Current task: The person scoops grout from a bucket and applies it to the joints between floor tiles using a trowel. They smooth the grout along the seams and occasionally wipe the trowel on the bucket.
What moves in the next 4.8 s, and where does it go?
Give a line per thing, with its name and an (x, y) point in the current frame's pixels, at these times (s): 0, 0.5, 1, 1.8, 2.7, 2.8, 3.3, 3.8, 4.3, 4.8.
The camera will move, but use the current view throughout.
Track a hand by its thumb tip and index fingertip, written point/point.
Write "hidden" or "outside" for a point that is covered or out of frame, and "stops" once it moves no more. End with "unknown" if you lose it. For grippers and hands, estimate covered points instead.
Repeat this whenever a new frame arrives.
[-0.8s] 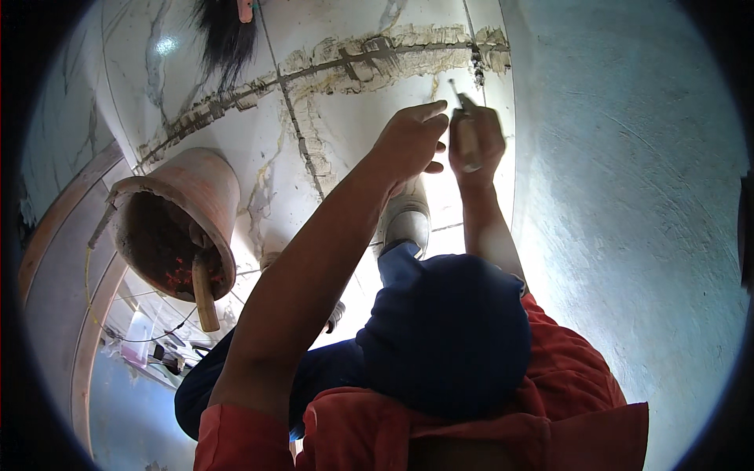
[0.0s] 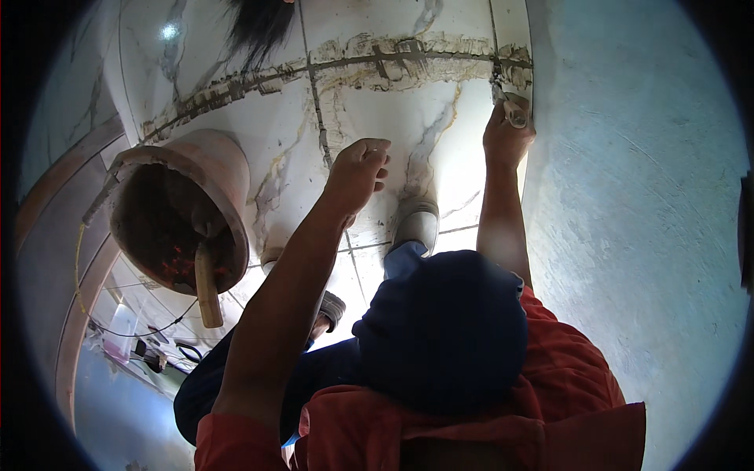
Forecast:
small wooden-handled scraper trowel: (509, 106) (513, 98) (536, 106) (505, 84) (502, 78) (503, 85) (507, 76) (512, 92) (509, 100) (510, 111)
left hand: (381, 153)/(387, 147) (353, 178)/(362, 169) (354, 183)/(361, 174) (348, 181)/(355, 172) (359, 178)/(365, 170) (361, 179)/(368, 170) (353, 177)/(360, 168) (361, 177)/(367, 169) (364, 178)/(370, 170) (367, 179)/(373, 172)
right hand: (503, 102)/(508, 102) (511, 102)/(513, 101) (524, 95)/(528, 88) (508, 83)/(513, 74) (500, 79)/(502, 68) (505, 85)/(507, 73) (505, 73)/(504, 67) (507, 89)/(508, 81) (508, 98)/(508, 90) (511, 108)/(511, 99)

